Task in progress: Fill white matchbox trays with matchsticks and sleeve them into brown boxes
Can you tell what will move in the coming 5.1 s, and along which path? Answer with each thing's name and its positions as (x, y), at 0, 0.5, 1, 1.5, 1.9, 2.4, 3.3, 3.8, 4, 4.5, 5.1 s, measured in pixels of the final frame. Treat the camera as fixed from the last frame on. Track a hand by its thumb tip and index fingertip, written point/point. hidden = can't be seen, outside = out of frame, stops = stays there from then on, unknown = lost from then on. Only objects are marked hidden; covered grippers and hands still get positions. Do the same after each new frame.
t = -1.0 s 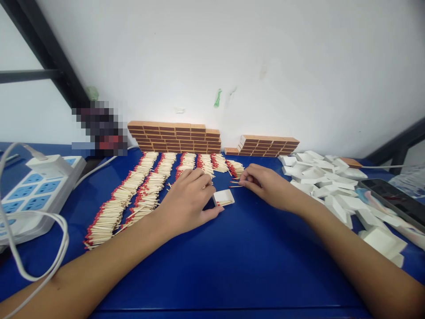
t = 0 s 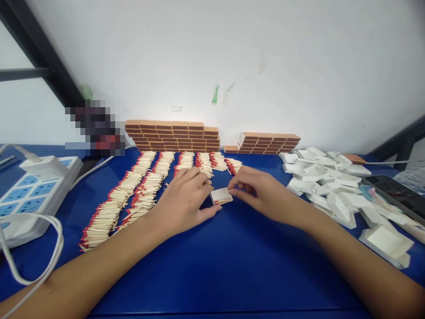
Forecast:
red-tipped matchstick: hidden (240, 179) (241, 180) (225, 199) (223, 206) hidden hidden hidden hidden hidden hidden
left hand: (220, 204)/(212, 195) (221, 205)/(212, 195) (221, 205)/(212, 195) (221, 206)/(213, 196) (225, 214)/(217, 204) (224, 212)/(215, 200) stops
right hand: (233, 189)/(232, 192) (246, 176)/(247, 180) (247, 178)/(250, 182) (230, 195)/(232, 198) (224, 207)/(223, 209) (235, 184)/(237, 187) (247, 176)/(248, 180) (246, 179)/(250, 184) (244, 179)/(246, 186) (238, 177)/(240, 183) (247, 176)/(248, 180)

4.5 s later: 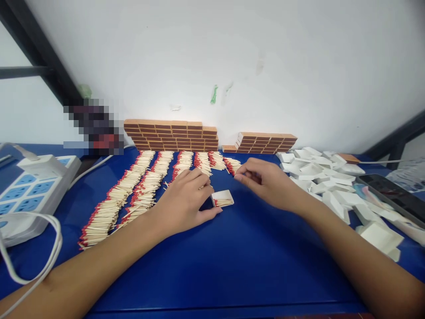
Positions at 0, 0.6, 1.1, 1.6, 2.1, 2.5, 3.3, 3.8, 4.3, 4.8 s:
red-tipped matchstick: hidden hidden hidden hidden (238, 177) (239, 178) (222, 195) hidden hidden hidden
red-tipped matchstick: hidden hidden hidden hidden hidden hidden hidden (237, 178) (222, 198) hidden
right hand: (236, 176)/(238, 182) (245, 175)/(246, 179) (243, 177)/(246, 182) (236, 179)/(237, 183) (244, 176)/(245, 179) (244, 177)/(245, 178) (229, 192)/(230, 196) (243, 176)/(244, 179) (228, 194)/(229, 198) (242, 175)/(240, 176)

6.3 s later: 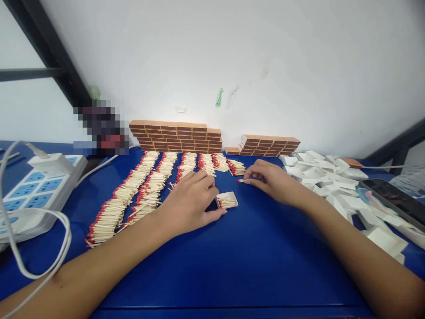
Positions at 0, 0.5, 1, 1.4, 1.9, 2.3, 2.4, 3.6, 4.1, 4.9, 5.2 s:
red-tipped matchstick: hidden hidden hidden (241, 178) (226, 196) hidden hidden hidden hidden hidden hidden
red-tipped matchstick: hidden hidden hidden hidden hidden (238, 174) (238, 174) (225, 202) hidden hidden hidden
right hand: (243, 179)/(246, 182) (243, 179)/(245, 183) (244, 176)/(244, 177) (248, 177)/(248, 181) (233, 194)/(236, 200) (242, 177)/(240, 178) (243, 177)/(239, 176) (229, 197)/(230, 200) (243, 177)/(241, 178) (245, 178)/(246, 181) (246, 178)/(247, 180)

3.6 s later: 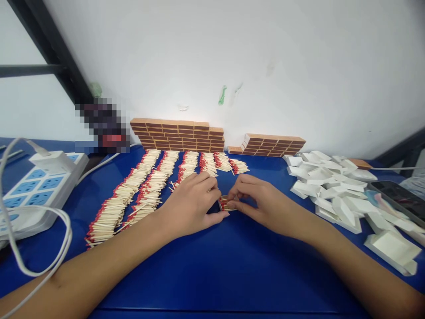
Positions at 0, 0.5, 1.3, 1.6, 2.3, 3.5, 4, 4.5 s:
left hand: (228, 212)/(219, 201) (229, 213)/(219, 203) (229, 213)/(219, 202) (229, 213)/(219, 203) (229, 211)/(219, 201) (227, 211)/(219, 201) (228, 211)/(218, 201) (217, 195)/(214, 198)
right hand: (231, 197)/(232, 200) (245, 177)/(243, 178) (248, 178)/(248, 181) (249, 178)/(249, 180) (235, 187)/(238, 191) (233, 197)/(234, 202) (229, 199)/(232, 204) (230, 201)/(232, 205)

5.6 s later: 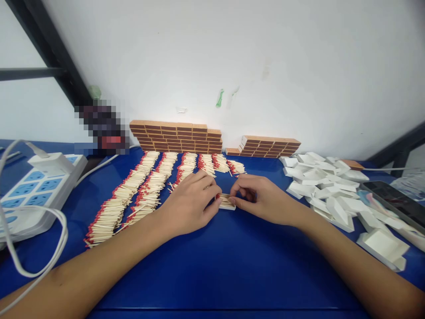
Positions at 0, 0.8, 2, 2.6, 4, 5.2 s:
red-tipped matchstick: hidden hidden hidden (240, 175) (228, 190) hidden
left hand: (221, 198)/(221, 198) (229, 214)/(224, 201) (223, 207)/(217, 199) stops
right hand: (229, 198)/(234, 201) (238, 179)/(242, 183) (244, 179)/(247, 184) (246, 175)/(246, 175) (235, 187)/(235, 191) (243, 174)/(243, 174)

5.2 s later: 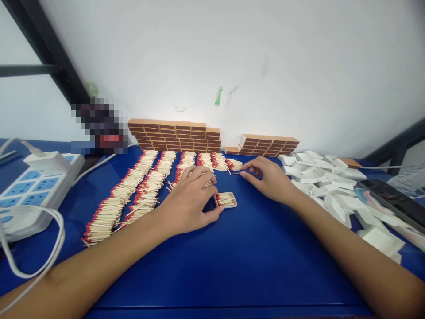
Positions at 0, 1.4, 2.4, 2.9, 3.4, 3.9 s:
red-tipped matchstick: (236, 172) (239, 175) (224, 196) hidden hidden hidden
right hand: (242, 172)/(242, 173) (243, 175)/(245, 177) (228, 197)/(229, 200) (233, 172)/(238, 175) (243, 173)/(245, 173) (244, 172)/(244, 175)

